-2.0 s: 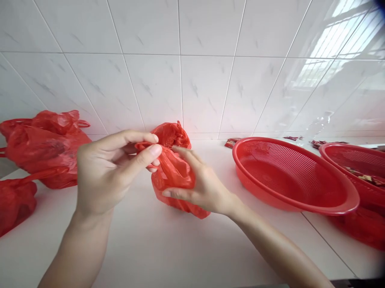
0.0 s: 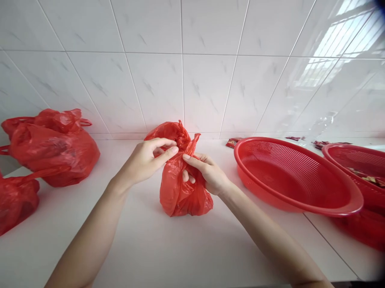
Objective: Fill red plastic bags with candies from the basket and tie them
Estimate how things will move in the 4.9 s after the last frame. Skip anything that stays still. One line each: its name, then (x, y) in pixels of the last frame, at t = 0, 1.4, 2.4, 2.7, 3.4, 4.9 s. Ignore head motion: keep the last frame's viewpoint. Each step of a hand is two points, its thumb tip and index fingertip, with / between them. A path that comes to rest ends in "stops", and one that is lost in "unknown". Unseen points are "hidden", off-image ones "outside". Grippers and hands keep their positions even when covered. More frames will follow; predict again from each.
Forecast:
filled red plastic bag: (185, 188) (189, 186) (188, 180) (185, 183) (182, 179) (76, 196)
left hand: (179, 151)/(180, 143) (192, 166)/(198, 155) (180, 148)/(181, 141) (166, 149)/(168, 146) (164, 139)/(167, 139) (80, 168)/(84, 172)
right hand: (185, 155)/(184, 169) (186, 157)/(179, 162) (195, 151)/(185, 149) (202, 177)/(189, 185) (197, 165)/(199, 174) (221, 139)/(214, 136)

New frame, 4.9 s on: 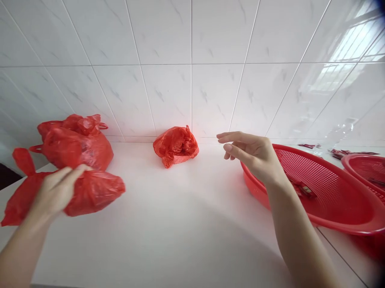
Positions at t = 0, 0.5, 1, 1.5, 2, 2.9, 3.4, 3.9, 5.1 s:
red bag stuffed with spare bags: (176, 145) (176, 145) (176, 145) (177, 141) (177, 153) (179, 153) (173, 165) (175, 162) (168, 153)
thin red plastic bag: hidden hidden hidden hidden hidden (183, 153) (179, 158) (168, 147) (161, 177)
right hand: (226, 145)/(219, 142) (230, 145)/(224, 144) (218, 189)/(208, 179) (220, 194)/(209, 179) (215, 190)/(204, 174) (192, 174)/(194, 156) unknown

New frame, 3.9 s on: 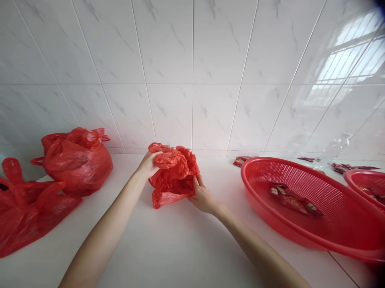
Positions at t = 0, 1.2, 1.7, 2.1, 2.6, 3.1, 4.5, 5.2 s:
red bag stuffed with spare bags: (176, 178) (169, 168) (172, 157) stops
thin red plastic bag: (169, 161) (161, 192) (152, 170) (163, 188) (193, 197) (193, 210) (196, 199) (197, 204)
left hand: (168, 154)/(171, 151) (171, 183)/(176, 176) (154, 144)/(163, 149) unknown

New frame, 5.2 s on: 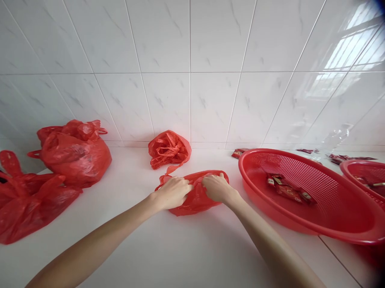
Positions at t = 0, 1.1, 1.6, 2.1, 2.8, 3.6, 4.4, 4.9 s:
handful of red candy packets: (290, 190) (290, 190) (290, 190) (290, 190) (290, 190) (290, 190) (271, 181) (268, 180)
left hand: (181, 193)/(183, 198) (180, 199)/(183, 198) (180, 194)/(182, 185) (174, 206)/(178, 189) (186, 203)/(189, 199) outside outside outside
right hand: (214, 187)/(208, 192) (214, 196)/(210, 192) (209, 194)/(207, 192) (208, 202)/(212, 195) (203, 193)/(206, 193) (285, 189)/(275, 163) (267, 185)/(267, 182) (266, 178)/(267, 179)

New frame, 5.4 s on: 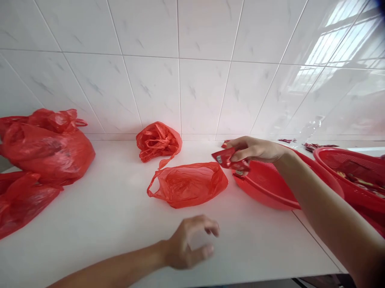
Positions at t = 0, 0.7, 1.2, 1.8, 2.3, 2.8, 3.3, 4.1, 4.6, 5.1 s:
handful of red candy packets: (231, 161) (177, 180) (183, 181) (187, 184) (188, 187) (189, 186) (188, 186) (187, 189) (178, 183) (174, 179)
small wrapped candy: hidden hidden hidden hidden hidden (241, 166) (245, 155) (180, 179) (190, 174) hidden
left hand: (213, 251)/(220, 235) (176, 183)/(170, 166) (173, 179)/(175, 173) (179, 185)/(183, 179) (181, 191)/(186, 186) (182, 191)/(187, 187) (181, 189)/(185, 181) (180, 184)/(180, 189) (165, 180)/(169, 176) (175, 183)/(170, 167)
right hand: (233, 162)/(234, 160) (185, 176)/(193, 172) (195, 176)/(191, 179) (194, 172)/(191, 164) unknown

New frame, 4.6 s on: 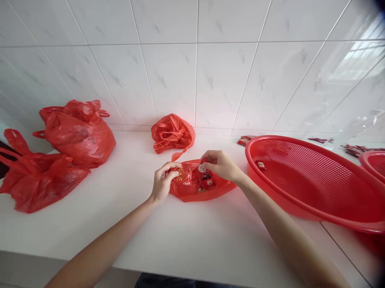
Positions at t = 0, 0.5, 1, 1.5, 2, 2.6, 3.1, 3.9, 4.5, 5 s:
handful of red candy packets: (190, 177) (189, 172) (196, 167) (186, 167) (195, 171) (194, 176) (194, 177) (201, 173) (195, 178) (193, 179)
left hand: (178, 172)/(181, 169) (187, 176)/(182, 159) (191, 183)/(184, 159) (185, 172)/(183, 166) (187, 173)/(185, 170) (192, 182)/(190, 165) (192, 182)/(190, 165) (188, 179)/(188, 164) (191, 186)/(194, 169) (184, 185)/(190, 166)
right hand: (204, 164)/(201, 163) (193, 167)/(194, 170) (200, 158)/(197, 161) (192, 176)/(194, 172) (200, 165)/(204, 167) (198, 172)/(201, 172) (200, 173)/(199, 169) (207, 165)/(203, 160) (207, 173)/(201, 168) (212, 185)/(207, 180)

